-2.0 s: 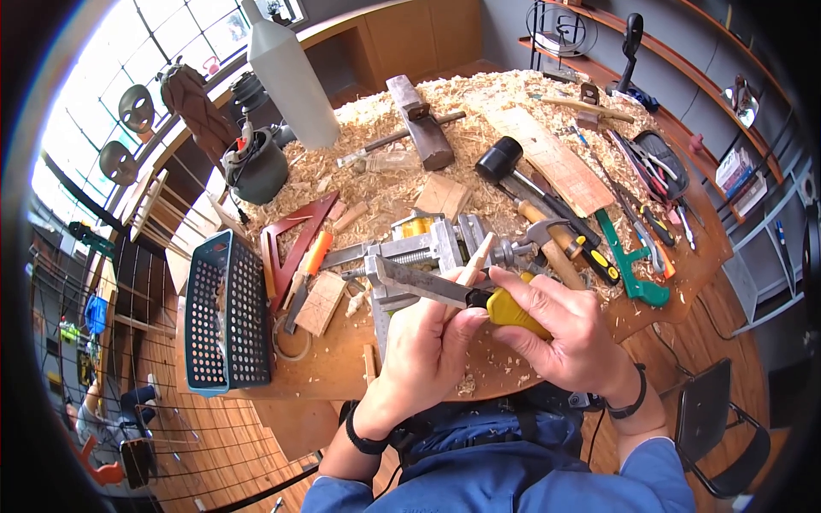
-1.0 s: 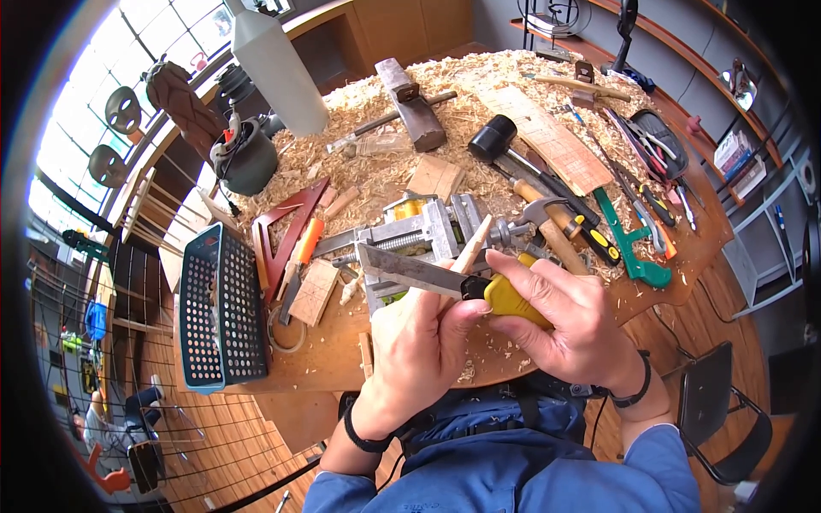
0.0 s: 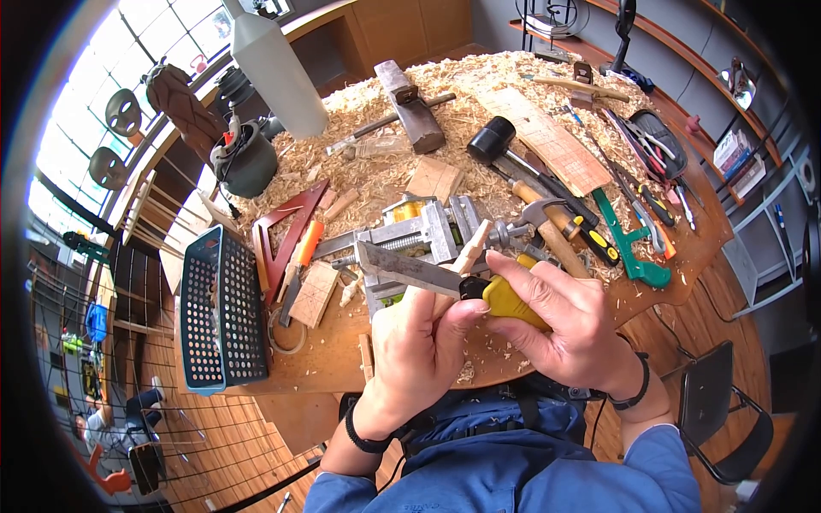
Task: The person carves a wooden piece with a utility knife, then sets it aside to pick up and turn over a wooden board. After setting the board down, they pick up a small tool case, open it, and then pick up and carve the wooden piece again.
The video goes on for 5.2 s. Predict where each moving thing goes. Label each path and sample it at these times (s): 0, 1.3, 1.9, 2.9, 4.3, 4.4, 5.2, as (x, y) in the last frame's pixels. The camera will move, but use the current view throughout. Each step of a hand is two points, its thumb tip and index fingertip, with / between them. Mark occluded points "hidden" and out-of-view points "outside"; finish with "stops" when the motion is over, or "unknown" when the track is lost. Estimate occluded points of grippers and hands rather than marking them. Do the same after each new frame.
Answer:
yellow utility knife: (478, 289) (479, 287) (480, 284) (480, 279) (480, 281) (481, 281) (489, 270)
left hand: (479, 303)/(462, 287) (473, 296)/(453, 286) (479, 293)/(458, 286) (486, 289)/(460, 271) (485, 292)/(458, 296) (482, 292)/(455, 297) (459, 284)/(463, 273)
right hand: (493, 330)/(495, 251) (494, 328)/(496, 251) (494, 325)/(496, 249) (492, 319)/(494, 248) (490, 324)/(494, 249) (491, 324)/(495, 248) (502, 309)/(508, 241)

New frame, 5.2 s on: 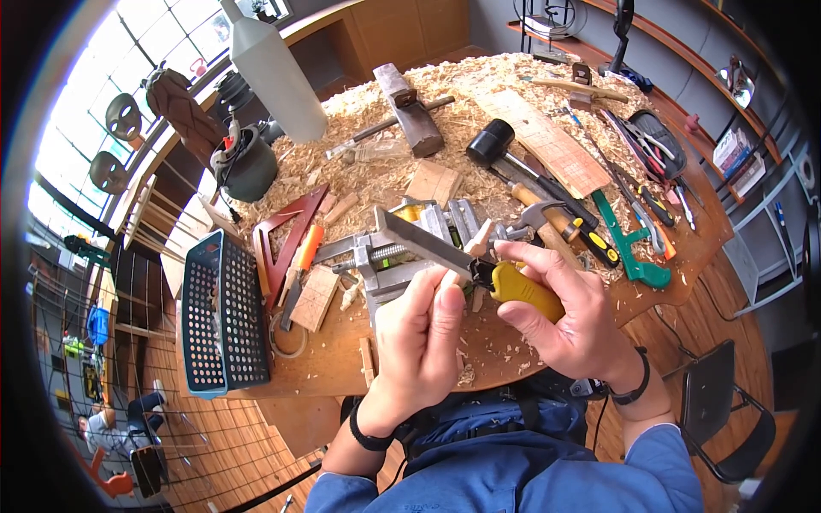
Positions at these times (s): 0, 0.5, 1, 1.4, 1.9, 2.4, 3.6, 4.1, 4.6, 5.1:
yellow utility knife: (488, 274) (477, 283) (478, 280) (478, 281) (477, 282) (479, 279) (489, 260) (474, 288) stops
small tapered wooden piece: (467, 258) (456, 259) (456, 261) (455, 262) (457, 260) (454, 269) (444, 264) (460, 266) stops
left hand: (458, 288)/(462, 277) (443, 288)/(468, 278) (465, 296)/(463, 267) (472, 294)/(452, 298) (471, 296)/(454, 282) (471, 291)/(450, 296) (468, 288)/(452, 251) (472, 300)/(469, 257) (469, 296)/(466, 294) (470, 299)/(468, 275)
right hand: (500, 313)/(507, 245) (497, 317)/(493, 253) (496, 317)/(493, 250) (495, 319)/(493, 250) (493, 320)/(490, 252) (493, 317)/(494, 248) (504, 293)/(513, 240) (491, 324)/(492, 266) (489, 326)/(491, 258) (489, 329)/(488, 265)

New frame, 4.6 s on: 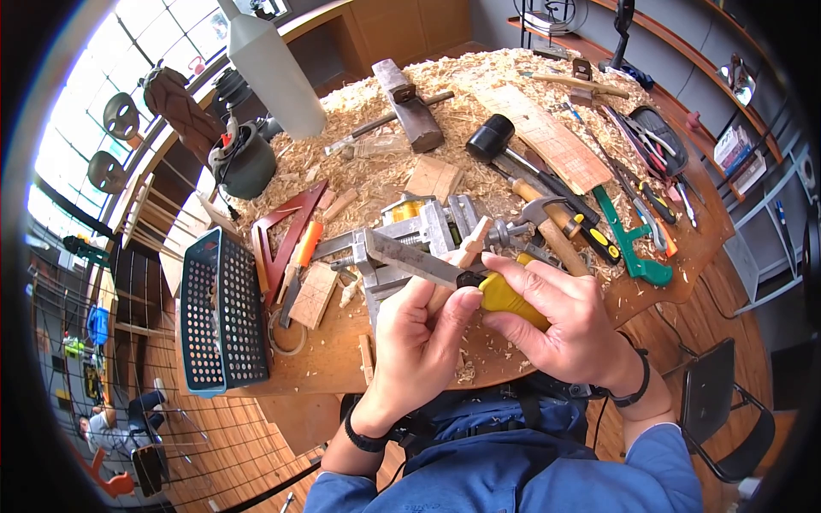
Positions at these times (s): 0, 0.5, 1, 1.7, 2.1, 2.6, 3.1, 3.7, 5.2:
left hand: (469, 294)/(467, 291) (470, 296)/(468, 272) (473, 298)/(463, 261) (474, 296)/(465, 259) (470, 298)/(459, 258) (471, 294)/(460, 295) (473, 290)/(468, 273) (472, 292)/(459, 258) (479, 303)/(462, 247)

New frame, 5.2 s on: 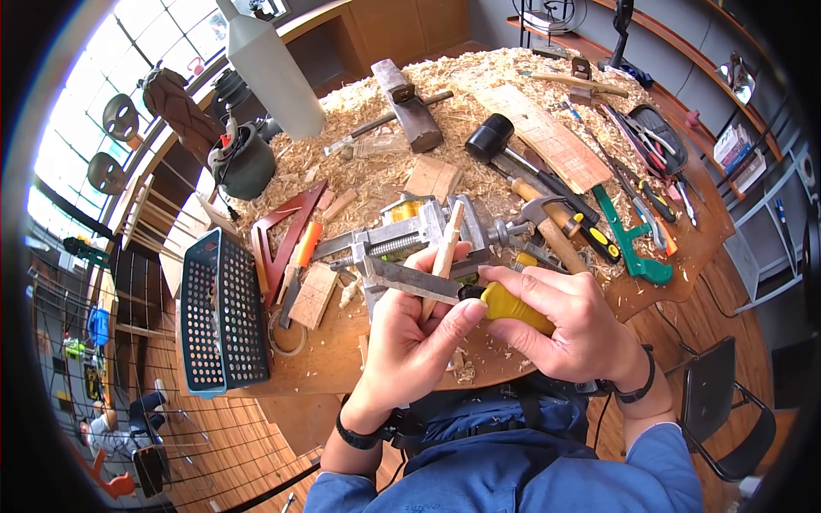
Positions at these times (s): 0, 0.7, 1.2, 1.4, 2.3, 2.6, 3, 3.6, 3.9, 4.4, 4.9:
yellow utility knife: (477, 296) (475, 300) (488, 291) (488, 289) (478, 288) (478, 286) (477, 283) stops
left hand: (478, 303)/(461, 246) (487, 309)/(472, 248) (491, 302)/(473, 244) (481, 300)/(464, 242) (466, 298)/(457, 249) (468, 295)/(458, 253) (467, 292)/(458, 251) (466, 286)/(462, 270) (471, 293)/(461, 248) (469, 288)/(459, 252) (465, 286)/(460, 280)
right hand: (494, 330)/(490, 270) (491, 333)/(488, 275) (509, 304)/(490, 295) (515, 292)/(498, 306) (500, 322)/(496, 262) (498, 322)/(494, 260) (496, 321)/(495, 254) stops

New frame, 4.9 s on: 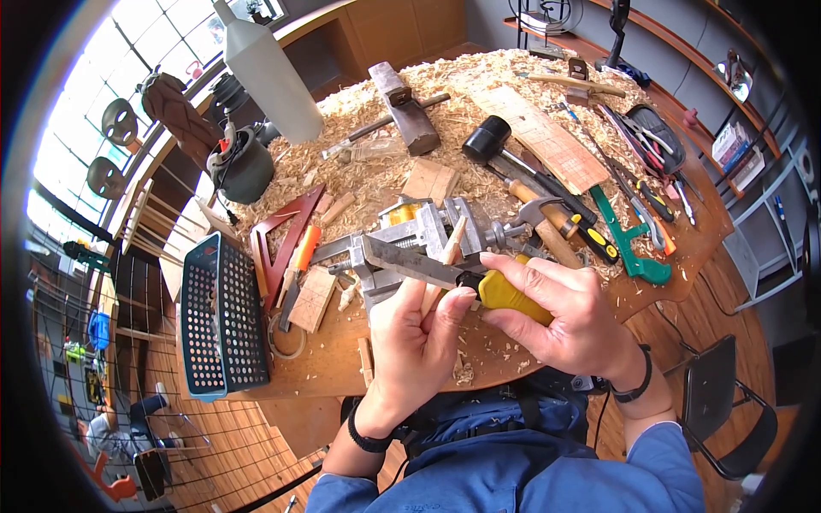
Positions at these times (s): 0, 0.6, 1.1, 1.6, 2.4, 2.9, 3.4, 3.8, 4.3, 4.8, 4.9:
left hand: (462, 289)/(457, 283) (464, 290)/(452, 269) (464, 291)/(452, 269) (469, 292)/(459, 271) (467, 286)/(455, 287) (465, 291)/(459, 272) (465, 294)/(460, 281) (465, 284)/(447, 295) (467, 296)/(464, 262) (462, 287)/(456, 296) (463, 290)/(457, 290)

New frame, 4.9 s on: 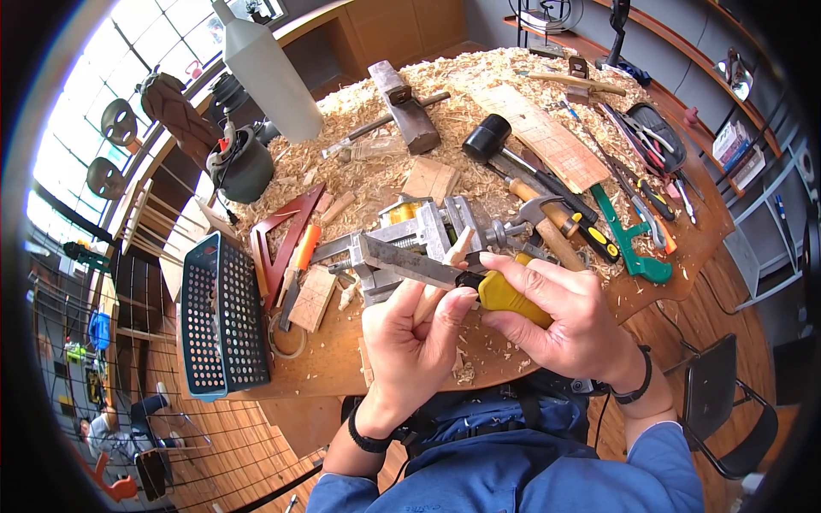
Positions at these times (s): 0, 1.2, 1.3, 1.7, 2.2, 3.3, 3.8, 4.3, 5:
left hand: (463, 289)/(457, 289) (465, 292)/(459, 262) (463, 296)/(457, 258) (464, 302)/(456, 247) (473, 304)/(460, 252) (478, 304)/(447, 253) (478, 304)/(448, 248) (479, 302)/(446, 254) (478, 300)/(447, 236)
right hand: (489, 326)/(492, 254) (491, 325)/(489, 257) (488, 329)/(486, 262) (484, 335)/(482, 267) (488, 334)/(486, 263) stops

